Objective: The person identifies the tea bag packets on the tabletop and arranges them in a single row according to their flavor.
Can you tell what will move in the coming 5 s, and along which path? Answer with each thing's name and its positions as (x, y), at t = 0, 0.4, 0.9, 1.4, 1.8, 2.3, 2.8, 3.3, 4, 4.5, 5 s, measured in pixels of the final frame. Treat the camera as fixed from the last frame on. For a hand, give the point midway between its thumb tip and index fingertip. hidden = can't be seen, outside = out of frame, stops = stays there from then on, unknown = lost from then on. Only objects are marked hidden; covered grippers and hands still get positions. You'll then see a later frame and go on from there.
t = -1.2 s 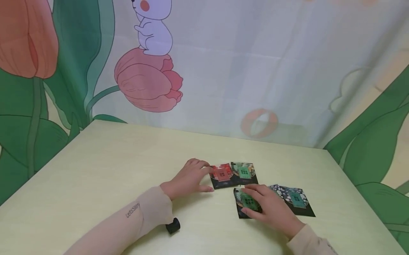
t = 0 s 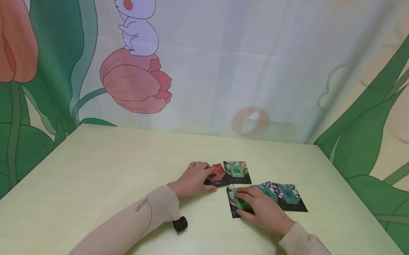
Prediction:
red tea bag packet: (216, 175) (215, 175) (213, 178) (209, 180) (203, 182) (197, 185) (190, 187) (184, 190) (176, 195) stops
left hand: (217, 177) (215, 177) (213, 179) (209, 181) (204, 183) (198, 185) (191, 188) (185, 190) (177, 195) stops

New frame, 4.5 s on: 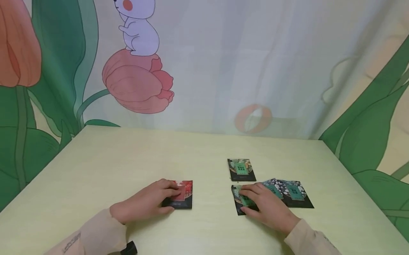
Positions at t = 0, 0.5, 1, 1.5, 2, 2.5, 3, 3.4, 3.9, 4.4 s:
green tea bag packet: (248, 200) (247, 199) (241, 196) (234, 195) (228, 194) (221, 195) (214, 195) (208, 195) stops
right hand: (236, 194) (235, 193) (230, 192) (223, 192) (218, 191) (212, 191) (205, 192) (201, 192) (199, 192) (208, 183)

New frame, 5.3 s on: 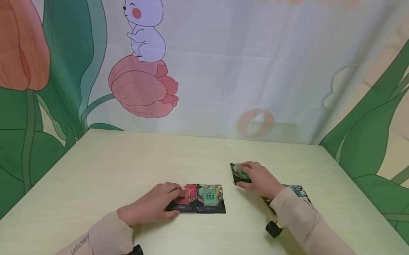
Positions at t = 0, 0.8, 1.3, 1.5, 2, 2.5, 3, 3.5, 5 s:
green tea bag packet: (244, 174) (243, 175) (242, 177) (241, 178) (240, 183) (239, 188) (239, 193) (238, 196) (238, 198)
right hand: (235, 172) (236, 173) (233, 176) (232, 177) (232, 182) (231, 187) (231, 192) (230, 195) (250, 186)

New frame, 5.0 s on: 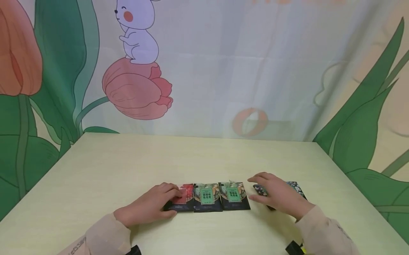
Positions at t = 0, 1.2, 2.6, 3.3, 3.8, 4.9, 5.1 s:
blue floral tea bag packet: (270, 195) (270, 194) (262, 194) (259, 194) stops
right hand: (245, 183) (263, 194) (254, 193) (251, 193) (250, 193) (262, 189) (265, 188)

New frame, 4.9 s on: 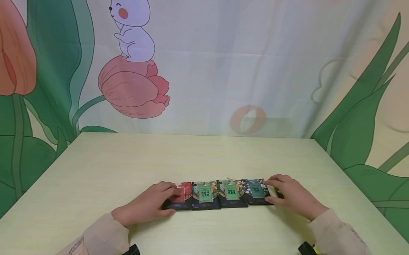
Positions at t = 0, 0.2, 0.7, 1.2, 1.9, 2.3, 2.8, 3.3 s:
right hand: (260, 186) (263, 186) (269, 186) (272, 187) (270, 186) (268, 186) stops

